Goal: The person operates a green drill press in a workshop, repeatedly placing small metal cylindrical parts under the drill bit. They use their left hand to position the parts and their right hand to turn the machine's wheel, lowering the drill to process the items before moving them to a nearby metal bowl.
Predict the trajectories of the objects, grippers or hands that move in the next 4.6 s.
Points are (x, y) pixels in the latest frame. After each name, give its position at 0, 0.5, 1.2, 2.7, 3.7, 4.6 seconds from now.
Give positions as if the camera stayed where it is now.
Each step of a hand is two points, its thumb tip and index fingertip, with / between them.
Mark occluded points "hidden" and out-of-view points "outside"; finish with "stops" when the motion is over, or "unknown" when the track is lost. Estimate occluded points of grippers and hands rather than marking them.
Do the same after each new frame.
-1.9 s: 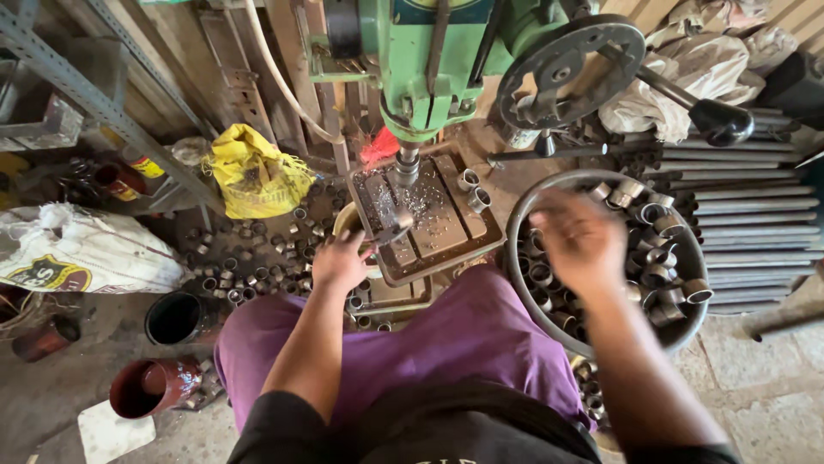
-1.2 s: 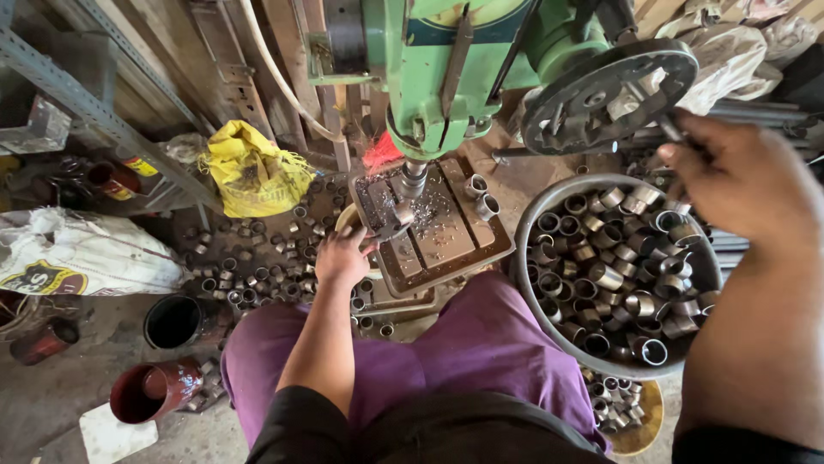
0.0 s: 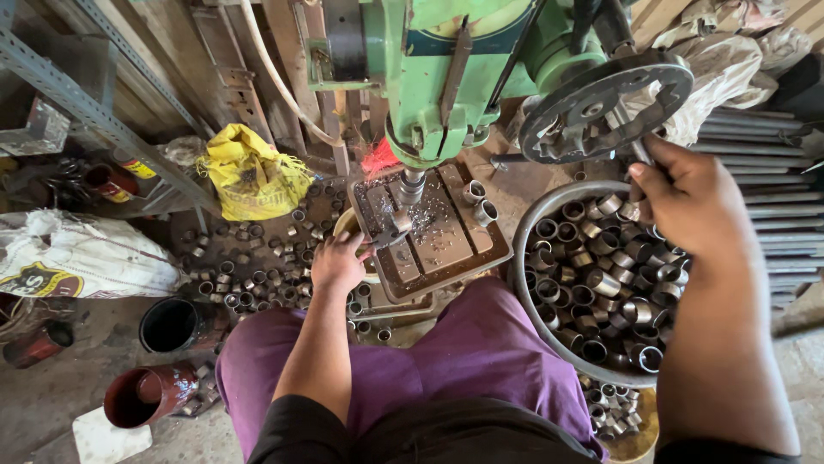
drill press feed lever with black knob: (642, 155) (612, 169) (603, 165) (593, 159) (620, 163) (616, 154)
black drill press handwheel: (604, 110) (597, 109) (585, 106) (580, 104) (599, 100) (580, 108)
right hand: (632, 171)/(634, 139) (602, 171)/(608, 154) (595, 164)/(602, 150) (582, 159)/(589, 147) (665, 44)/outside (607, 169)/(604, 149)

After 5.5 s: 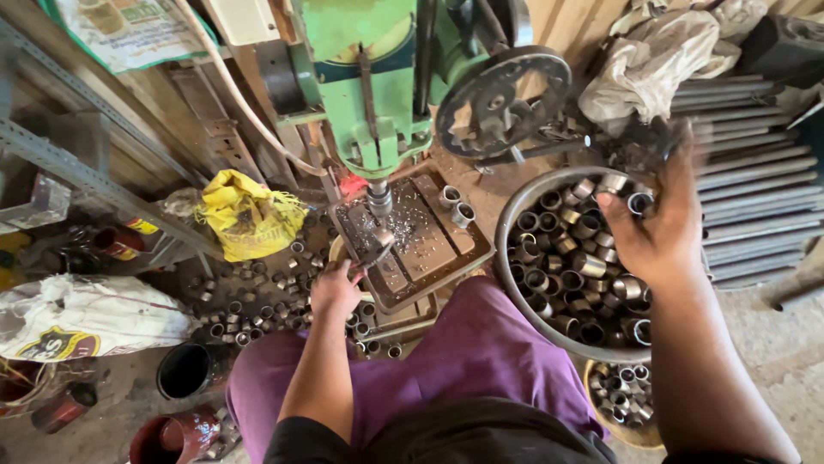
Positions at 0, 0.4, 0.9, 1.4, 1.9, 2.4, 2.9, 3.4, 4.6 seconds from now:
red-handled pliers: (369, 259) (343, 266) (298, 301) (409, 286) (412, 285) (386, 275) (373, 255) stops
short metal sleeve: (384, 237) (358, 240) hidden hidden hidden hidden hidden hidden hidden
short metal sleeve: hidden hidden (642, 312) (487, 263) (438, 264) (409, 255) (388, 233) stops
drill press feed lever with black knob: (631, 135) (631, 135) (631, 135) (631, 135) (631, 135) (631, 135) (619, 132) (579, 139) (562, 155)
black drill press handwheel: (502, 103) (502, 103) (502, 103) (502, 103) (502, 103) (502, 103) (523, 108) (530, 101) (525, 112)
left hand: (361, 275)/(352, 264) (331, 288)/(329, 279) (303, 314)/(286, 302) (403, 304)/(411, 293) (387, 305)/(397, 292) (365, 298)/(362, 278) (358, 268)/(355, 257) (356, 269)/(357, 257) (366, 265)/(355, 261)
right hand: (604, 196)/(685, 132) (650, 249)/(667, 226) (625, 315)/(645, 311) (485, 277)/(483, 251) (442, 282)/(431, 251) (456, 257)/(453, 222) (629, 109)/(638, 85) (566, 153)/(563, 135) (549, 162)/(553, 148)

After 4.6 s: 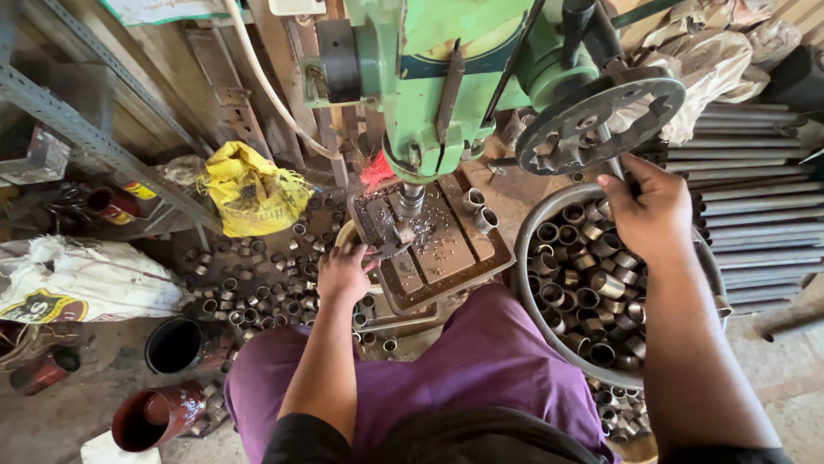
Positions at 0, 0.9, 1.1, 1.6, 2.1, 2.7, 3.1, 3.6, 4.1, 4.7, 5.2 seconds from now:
drill press feed lever with black knob: (618, 171) (631, 170) (615, 176) (632, 168) (604, 165) (597, 165) (595, 166) (593, 166) (580, 183) (608, 186) (625, 158)
black drill press handwheel: (599, 124) (603, 127) (602, 127) (597, 125) (583, 117) (574, 117) (575, 116) (580, 117) (582, 123) (586, 130) (587, 120)
right hand: (603, 178)/(608, 162) (613, 182)/(617, 166) (598, 179)/(605, 165) (616, 181)/(617, 165) (592, 173)/(598, 155) (583, 171)/(590, 151) (581, 169)/(589, 153) (578, 171)/(580, 157) (564, 129)/(561, 138) (661, 76)/(651, 80) (605, 171)/(602, 163)

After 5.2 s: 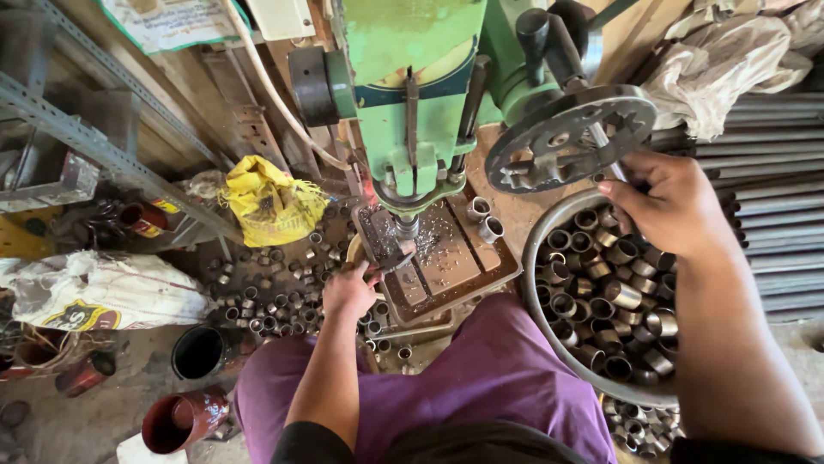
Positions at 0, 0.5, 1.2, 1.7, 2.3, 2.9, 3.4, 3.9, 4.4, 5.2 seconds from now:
red-handled pliers: (390, 266) (391, 267) (387, 264) (373, 264) (305, 297) (389, 294) (455, 307) (446, 306) (394, 281) (392, 265)
short metal sleeve: (407, 245) (408, 245) (405, 243) (390, 238) hidden hidden hidden hidden hidden hidden
short metal sleeve: hidden hidden hidden hidden (652, 302) (645, 292) (497, 292) (484, 290) (416, 260) (411, 245)
drill press feed lever with black knob: (618, 174) (610, 177) (687, 172) (692, 171) (692, 171) (692, 171) (692, 171) (692, 171) (692, 171) (623, 189)
black drill press handwheel: (569, 139) (571, 136) (566, 140) (572, 138) (572, 138) (572, 138) (572, 138) (572, 138) (572, 138) (593, 136)
left hand: (379, 277)/(368, 270) (380, 277)/(367, 271) (379, 275)/(367, 271) (360, 280)/(351, 261) (302, 317)/(287, 313) (376, 309)/(386, 309) (425, 330)/(436, 308) (420, 331)/(432, 319) (384, 291)/(372, 284) (380, 278)/(371, 271)
right hand: (599, 187)/(597, 178) (598, 184)/(599, 188) (665, 199)/(714, 165) (671, 261)/(822, 218) (647, 305)/(672, 291) (641, 287)/(652, 266) (515, 293)/(504, 278) (497, 280)/(490, 273) (549, 260)/(544, 249) (605, 197)/(604, 185)

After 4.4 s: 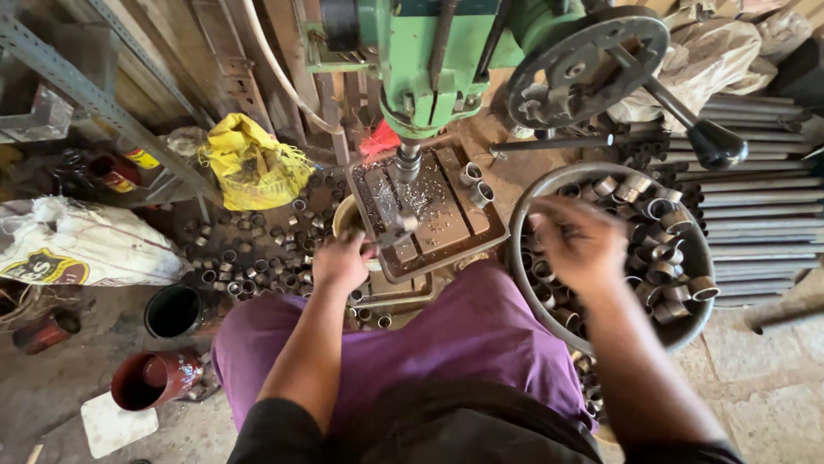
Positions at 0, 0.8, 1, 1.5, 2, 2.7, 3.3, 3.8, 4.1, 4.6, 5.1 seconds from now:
red-handled pliers: (384, 241) (382, 226) (383, 226) (382, 225) (380, 222) (380, 223) (377, 227) (383, 227) stops
short metal sleeve: (407, 222) (402, 208) stops
drill press feed lever with black knob: (682, 115) (618, 146) (638, 131) (602, 146) (595, 136) (586, 139) (588, 149) (569, 154) (564, 150) (616, 137) (638, 124)
black drill press handwheel: (586, 70) (599, 84) (597, 83) (589, 85) (572, 73) (572, 80) (596, 92) (600, 97) (591, 85) stops
left hand: (373, 250)/(361, 242) (369, 238)/(360, 231) (370, 239)/(360, 232) (368, 237)/(360, 230) (369, 234)/(358, 224) (369, 234)/(358, 226) (365, 238)/(357, 225) (371, 241)/(363, 232) (368, 241)/(362, 237) (370, 241)/(364, 231) (367, 242)/(360, 227)
right hand: (541, 215)/(537, 205) (598, 157)/(598, 147) (630, 151)/(629, 146) (590, 152)/(596, 139) (585, 140)/(595, 122) (576, 141)/(586, 127) (585, 144)/(571, 154) outside outside (590, 157)/(602, 155) (621, 140)/(624, 133)

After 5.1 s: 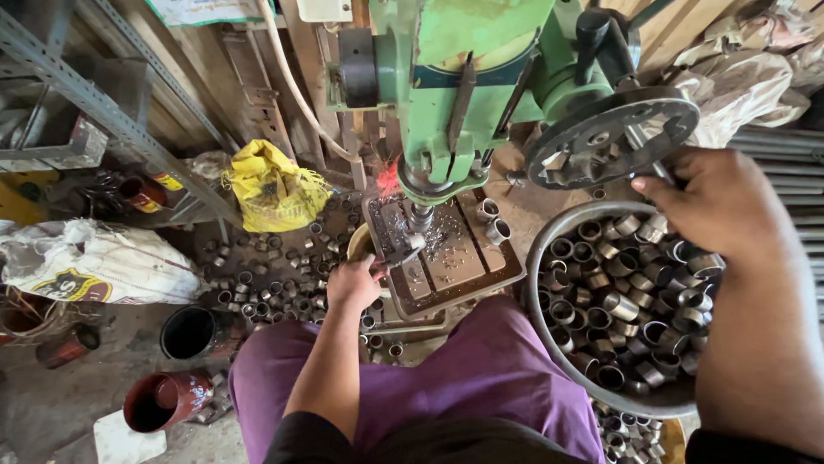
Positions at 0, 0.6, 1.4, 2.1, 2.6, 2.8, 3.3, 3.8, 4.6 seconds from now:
red-handled pliers: (397, 259) (394, 260) (395, 259) (359, 264) (330, 279) (359, 274) (455, 292) (448, 293) (399, 258)
short metal sleeve: (415, 240) (413, 241) (413, 240) (380, 239) hidden hidden hidden hidden hidden
short metal sleeve: hidden hidden hidden (605, 307) (595, 301) (613, 294) (500, 283) (479, 281) (417, 240)
drill press feed lever with black knob: (663, 174) (630, 180) (721, 162) (721, 162) (721, 162) (721, 162) (721, 162) (721, 162) (722, 177)
left hand: (380, 274)/(373, 259) (380, 272)/(374, 264) (384, 270)/(372, 265) (344, 283)/(342, 273) (321, 300)/(316, 290) (344, 303)/(351, 295) (418, 322)/(438, 307) (408, 321)/(430, 313) (389, 268)/(383, 256)
right hand: (644, 189)/(647, 180) (613, 189)/(618, 186) (716, 201)/outside (596, 311)/(600, 300) (590, 303)/(593, 293) (601, 292)/(602, 284) (511, 288)/(508, 270) (492, 285)/(483, 266) (702, 186)/(706, 178)

